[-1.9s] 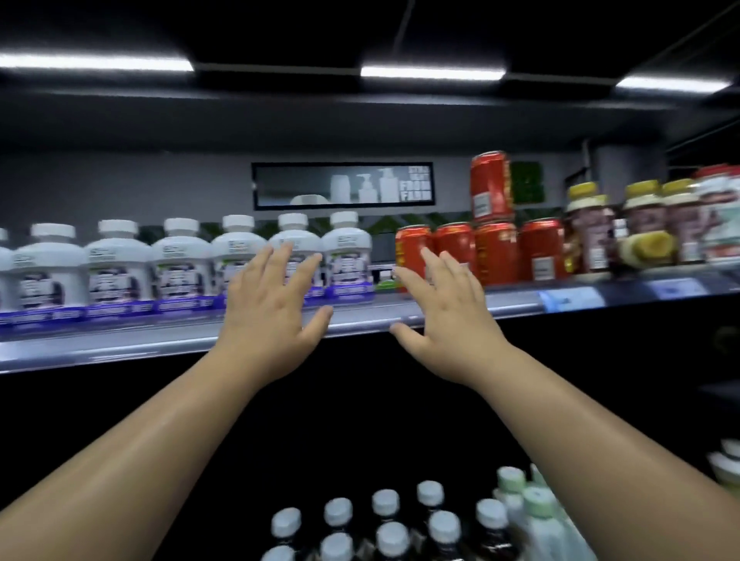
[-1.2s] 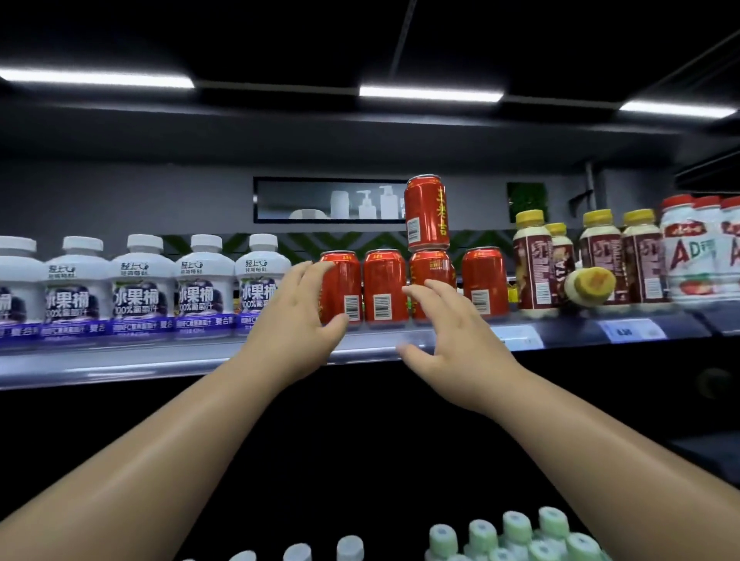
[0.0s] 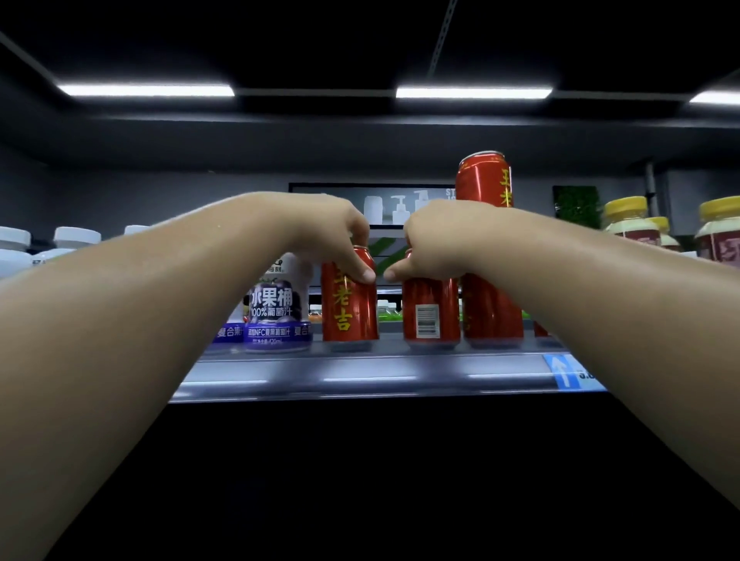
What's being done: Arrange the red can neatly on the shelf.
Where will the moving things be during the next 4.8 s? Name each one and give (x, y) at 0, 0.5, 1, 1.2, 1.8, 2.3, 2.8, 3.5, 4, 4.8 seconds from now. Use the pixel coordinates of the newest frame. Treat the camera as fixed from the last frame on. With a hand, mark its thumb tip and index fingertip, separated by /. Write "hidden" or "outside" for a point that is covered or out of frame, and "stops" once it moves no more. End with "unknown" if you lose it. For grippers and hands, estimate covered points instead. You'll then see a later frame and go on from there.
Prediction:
red herbal tea can: (430, 298) (407, 298) (396, 299) (395, 300) (397, 296) (397, 298) (396, 298) (396, 297) (405, 299) (405, 299)
red herbal tea can: (484, 192) (484, 192) (484, 192) (484, 192) (484, 192) (488, 198) (441, 200) (453, 288) (458, 295) (457, 287)
red herbal tea can: (493, 298) (493, 298) (493, 298) (493, 298) (493, 298) (493, 298) (493, 298) (493, 298) (509, 296) (514, 295)
red herbal tea can: (542, 327) (542, 327) (542, 327) (542, 327) (542, 327) (542, 327) (542, 327) (542, 327) (542, 327) (597, 296)
left hand: (374, 279)/(359, 255) (371, 287)/(361, 252) (365, 284)/(357, 255) (366, 278)/(355, 251) (395, 270)/(363, 258) (404, 259)/(403, 254) (406, 257)/(405, 250) (407, 256)/(404, 249) (470, 265)/(440, 242) (517, 260)/(489, 230)
right hand: (382, 272)/(421, 250) (372, 272)/(389, 258) (376, 267)/(384, 253) (375, 266)/(384, 253) (404, 232)/(393, 224) (475, 197)/(481, 145) (425, 194)/(455, 148) (434, 285)/(448, 241) (473, 255)/(487, 252) (532, 249)/(535, 239)

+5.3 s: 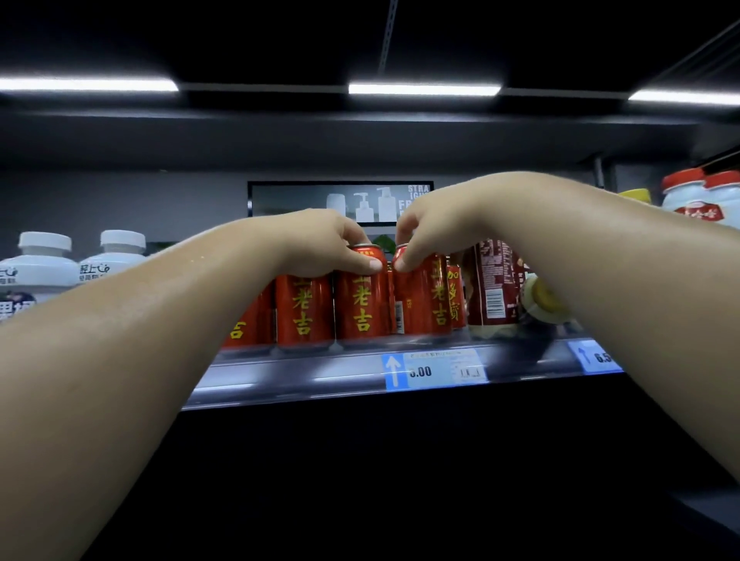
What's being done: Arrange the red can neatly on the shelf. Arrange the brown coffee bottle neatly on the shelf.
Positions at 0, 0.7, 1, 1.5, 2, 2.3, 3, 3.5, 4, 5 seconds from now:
brown Costa coffee bottle: (491, 275) (491, 275) (491, 275) (491, 275) (491, 275) (491, 275) (491, 275) (493, 274) (484, 271) (461, 270)
brown Costa coffee bottle: (546, 297) (546, 297) (546, 297) (546, 297) (546, 297) (578, 295) (564, 257) (560, 264) (554, 267) (521, 265)
left hand: (384, 264)/(370, 253) (385, 258)/(372, 251) (443, 273)/(435, 211) (574, 323)/(554, 263) (598, 316)/(546, 269) (599, 322)/(564, 261) (591, 228)/(529, 200) (568, 235)/(532, 185) (529, 241)/(506, 188) (488, 237)/(469, 206)
right hand: (394, 265)/(400, 248) (388, 255)/(416, 250) (482, 209)/(481, 182) (619, 308)/(611, 253) (609, 313)/(593, 250) (613, 311)/(588, 256) (608, 318)/(592, 255) (612, 318)/(600, 249) (533, 254)/(534, 177) (509, 221)/(489, 172)

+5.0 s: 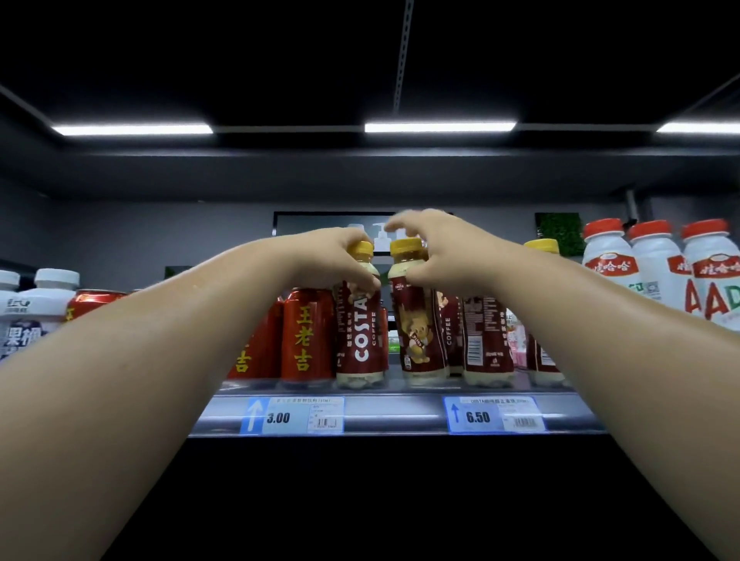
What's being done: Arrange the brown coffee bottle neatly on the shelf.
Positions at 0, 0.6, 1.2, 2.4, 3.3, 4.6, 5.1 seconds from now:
brown Costa coffee bottle: (487, 324) (487, 324) (487, 324) (480, 313) (451, 312) stops
brown Costa coffee bottle: (547, 312) (547, 312) (547, 312) (547, 312) (547, 312) (510, 313) (496, 311)
left hand: (380, 284)/(374, 252) (381, 293)/(363, 245) (376, 284)/(370, 246) (434, 281)/(425, 244) (415, 252)/(428, 240) (469, 281)/(464, 234) (467, 276)/(461, 228)
right hand: (396, 269)/(382, 221) (376, 283)/(382, 242) (389, 291)/(394, 254) (454, 293)/(467, 231) (447, 286)/(444, 233) (495, 344)/(507, 295) (487, 353)/(503, 300)

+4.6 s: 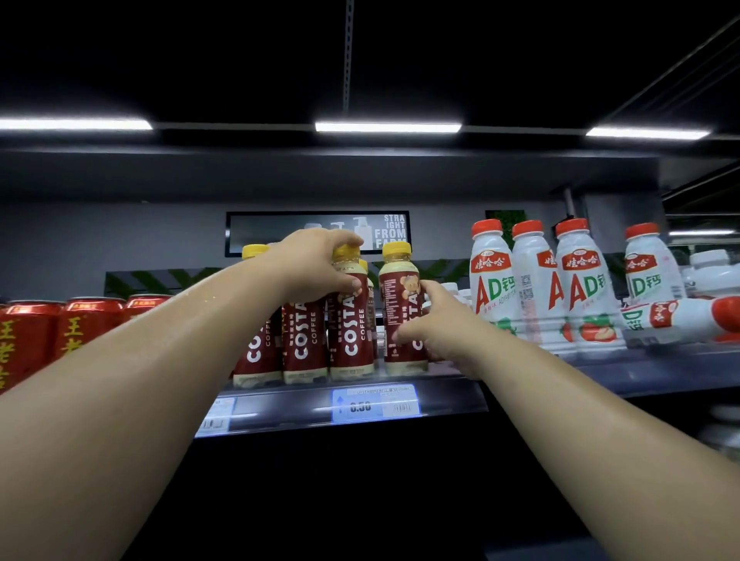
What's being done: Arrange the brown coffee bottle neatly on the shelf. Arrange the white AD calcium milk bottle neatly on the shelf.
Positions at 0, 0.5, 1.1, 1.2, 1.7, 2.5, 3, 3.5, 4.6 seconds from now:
white AD calcium milk bottle: (539, 288) (539, 288) (539, 288) (539, 288) (539, 288) (539, 288) (539, 285) (536, 287) (523, 288)
left hand: (362, 280)/(361, 235) (362, 276)/(359, 230) (373, 344)/(358, 280) (369, 345)/(354, 281) (368, 345)/(349, 281) (534, 323)/(488, 258) (550, 333)/(490, 290) (541, 334)/(495, 301) (535, 336)/(484, 304)
right hand: (388, 339)/(406, 292) (381, 347)/(401, 297) (377, 349)/(400, 299) (377, 347)/(402, 296) (390, 396)/(417, 309) (575, 336)/(580, 270) (553, 338)/(557, 286) (541, 329)/(563, 278) (520, 334)/(561, 273)

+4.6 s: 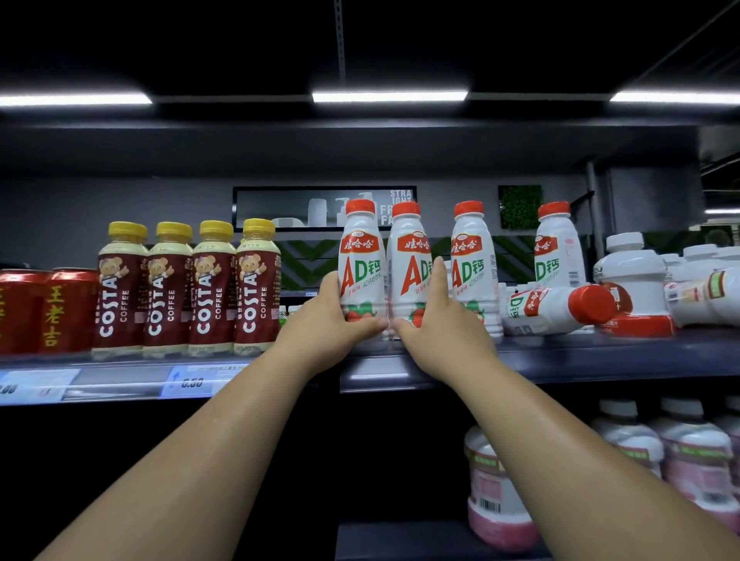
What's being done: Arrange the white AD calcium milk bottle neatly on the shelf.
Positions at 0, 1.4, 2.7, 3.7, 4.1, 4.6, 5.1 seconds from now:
white AD calcium milk bottle: (474, 271) (474, 271) (455, 277) (449, 278) (452, 278) (461, 270) (461, 270)
white AD calcium milk bottle: (555, 308) (545, 307) (514, 276) (508, 276) (505, 276) (512, 271) (512, 271)
white AD calcium milk bottle: (558, 258) (558, 258) (558, 258) (558, 258) (558, 258) (561, 265) (543, 267)
left hand: (389, 319)/(356, 285) (515, 316)/(506, 251) (483, 202)/(462, 206) (471, 194)/(459, 200) (469, 189)/(460, 199) (541, 277)/(524, 220) (549, 300)/(515, 237)
right hand: (395, 317)/(443, 254) (559, 317)/(573, 270) (489, 226)/(493, 200) (496, 256)/(542, 199) (499, 284)/(526, 236) (567, 292)/(578, 241) (543, 304)/(576, 239)

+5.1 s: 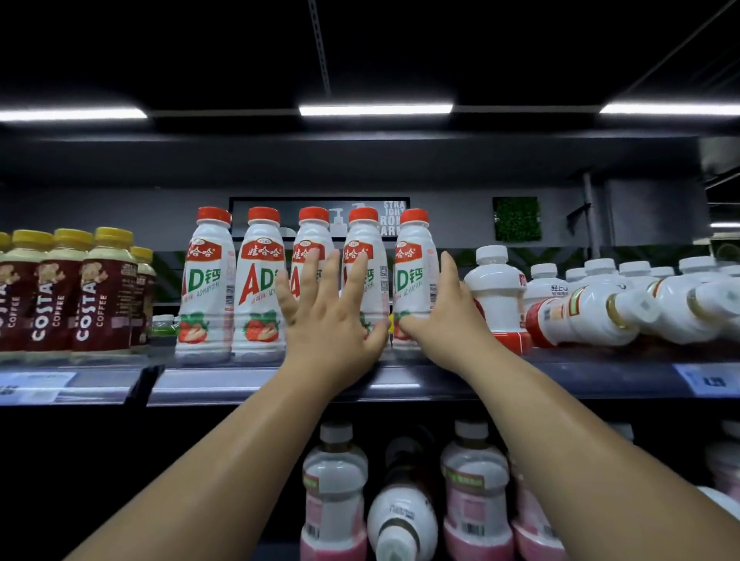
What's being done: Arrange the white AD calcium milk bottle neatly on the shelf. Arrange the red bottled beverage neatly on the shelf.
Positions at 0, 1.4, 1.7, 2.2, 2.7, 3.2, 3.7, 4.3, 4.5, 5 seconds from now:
white and red apple juice bottle: (495, 300) (495, 300) (495, 300) (495, 300) (516, 295) (498, 301) (501, 298) (508, 300) (508, 301) (501, 299)
white and red apple juice bottle: (586, 316) (586, 316) (586, 316) (586, 316) (582, 312) (544, 322) (542, 296) (538, 299) (538, 299) (532, 298)
left hand: (388, 313)/(358, 248) (382, 324)/(365, 269) (383, 328)/(363, 275) (494, 344)/(482, 284) (546, 318)/(516, 255) (525, 321)/(461, 254) (541, 326)/(471, 262) (542, 337)/(485, 257) (547, 337)/(482, 258) (528, 328)/(479, 253)
right hand: (397, 317)/(439, 251) (393, 315)/(431, 266) (394, 317)/(431, 272) (502, 353)/(509, 296) (637, 327)/(618, 272) (589, 332)/(569, 281) (570, 253)/(590, 230) (551, 325)/(589, 243) (547, 331)/(592, 256) (544, 330)/(586, 259)

